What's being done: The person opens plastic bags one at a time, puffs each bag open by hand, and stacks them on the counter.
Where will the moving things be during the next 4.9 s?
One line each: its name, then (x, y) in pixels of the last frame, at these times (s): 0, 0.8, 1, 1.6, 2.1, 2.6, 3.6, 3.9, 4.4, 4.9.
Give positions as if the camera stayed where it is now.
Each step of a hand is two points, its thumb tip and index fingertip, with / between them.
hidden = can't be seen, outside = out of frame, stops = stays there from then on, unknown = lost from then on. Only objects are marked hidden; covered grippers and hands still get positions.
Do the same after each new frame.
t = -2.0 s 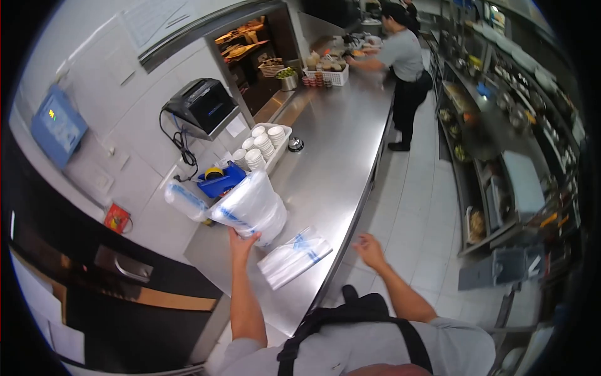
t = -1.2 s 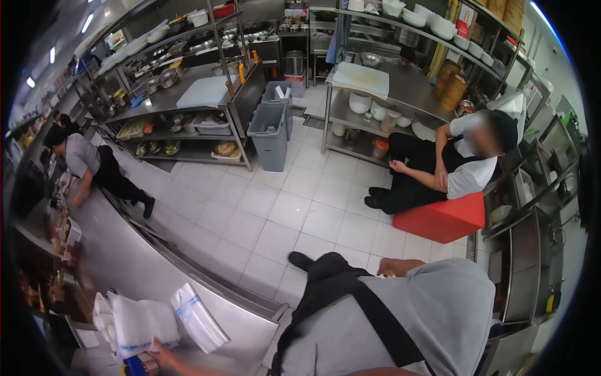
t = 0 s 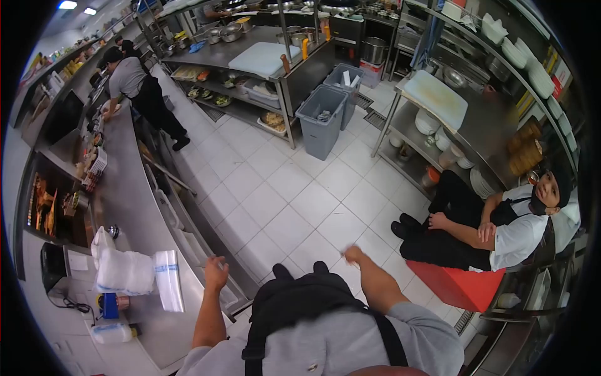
left hand: (225, 267)/(220, 258) (174, 252)/(162, 243) (176, 253)/(164, 246) (200, 221)/(193, 209) (262, 211)/(259, 212) (241, 216)/(236, 221) (187, 296)/(174, 299) (174, 281)/(161, 281) (171, 277)/(159, 277) unknown
right hand: (343, 257)/(347, 259) (301, 238)/(306, 239) (287, 243)/(293, 243) (352, 209)/(358, 201) (334, 228)/(340, 230) (361, 214)/(373, 223) (374, 226)/(376, 229) (307, 198)/(314, 197) (157, 109)/(148, 93) unknown

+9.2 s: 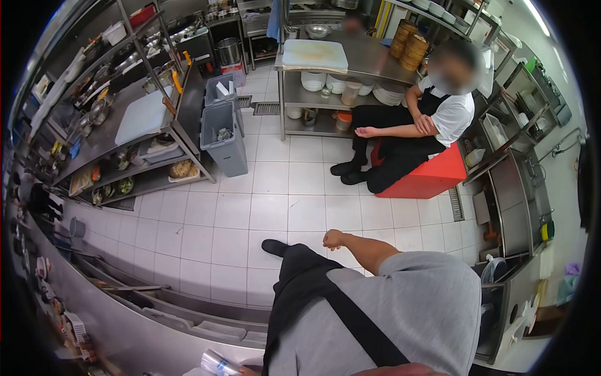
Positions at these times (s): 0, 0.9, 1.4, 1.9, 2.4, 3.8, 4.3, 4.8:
flat stack of plastic bags with blue print: (222, 365) (222, 365) (249, 373) outside stops
left hand: (235, 361)/(223, 368) (240, 369)/outside outside (239, 369)/(242, 374) (239, 369)/outside stops
right hand: (324, 247)/(324, 245) (325, 247)/(328, 247) (308, 188)/(313, 174) (318, 168)/(309, 159) (341, 176)/(329, 149) (348, 176)/(336, 149) (348, 180)/(335, 148) (359, 173)/(347, 136)

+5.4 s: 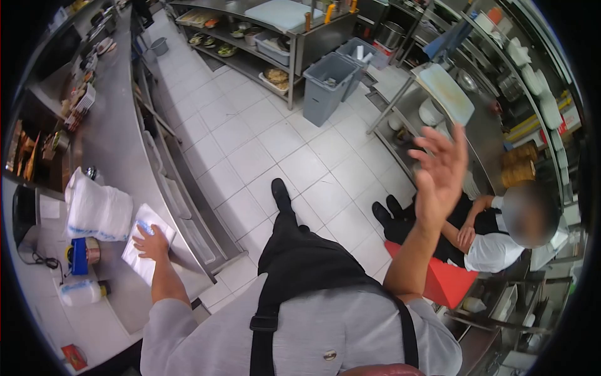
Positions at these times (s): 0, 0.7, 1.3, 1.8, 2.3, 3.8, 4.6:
right hand: (424, 173)/(458, 127) (320, 158)/(340, 135) (371, 112)/(398, 75) (368, 147)/(415, 49) (238, 158)/(231, 124) (448, 236)/(478, 98) (275, 138)/(291, 102)

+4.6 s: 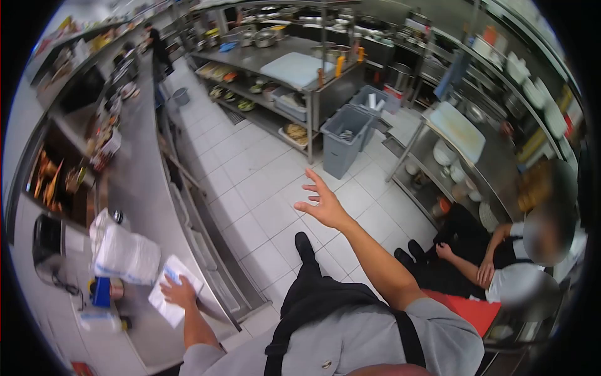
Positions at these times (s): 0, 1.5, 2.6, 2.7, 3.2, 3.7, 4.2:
right hand: (297, 207)/(310, 171) (333, 197)/(346, 173) (278, 206)/(285, 184) (284, 203)/(293, 182) (308, 136)/(323, 112) (357, 271)/(364, 262) (353, 264)/(359, 253)

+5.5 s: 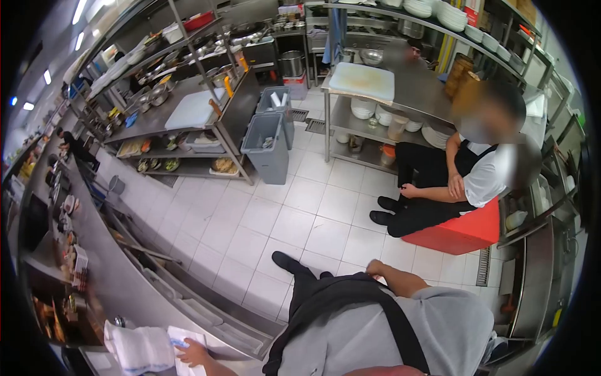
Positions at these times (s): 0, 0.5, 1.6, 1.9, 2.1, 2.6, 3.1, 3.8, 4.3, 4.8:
single clear plastic bag with blue print: hidden hidden hidden hidden hidden hidden hidden (180, 353) (177, 355) (151, 350)
left hand: (185, 339)/(175, 347) (185, 339)/(175, 346) (145, 353)/(141, 362) (161, 350)/(157, 365) (193, 349)/(181, 356) (188, 355)/(185, 356) (176, 355)/(171, 355) (177, 364)/(176, 365) (161, 356)/(164, 360) (131, 353)/(139, 356)
right hand: (363, 275)/(367, 276) (280, 229)/(276, 204) (280, 257)/(281, 254) (250, 271)/(249, 266) (272, 277)/(272, 273) (288, 197)/(287, 201) (198, 262)/(201, 259) (178, 341)/(179, 339) (174, 348)/(170, 343) (131, 315)/(136, 317)

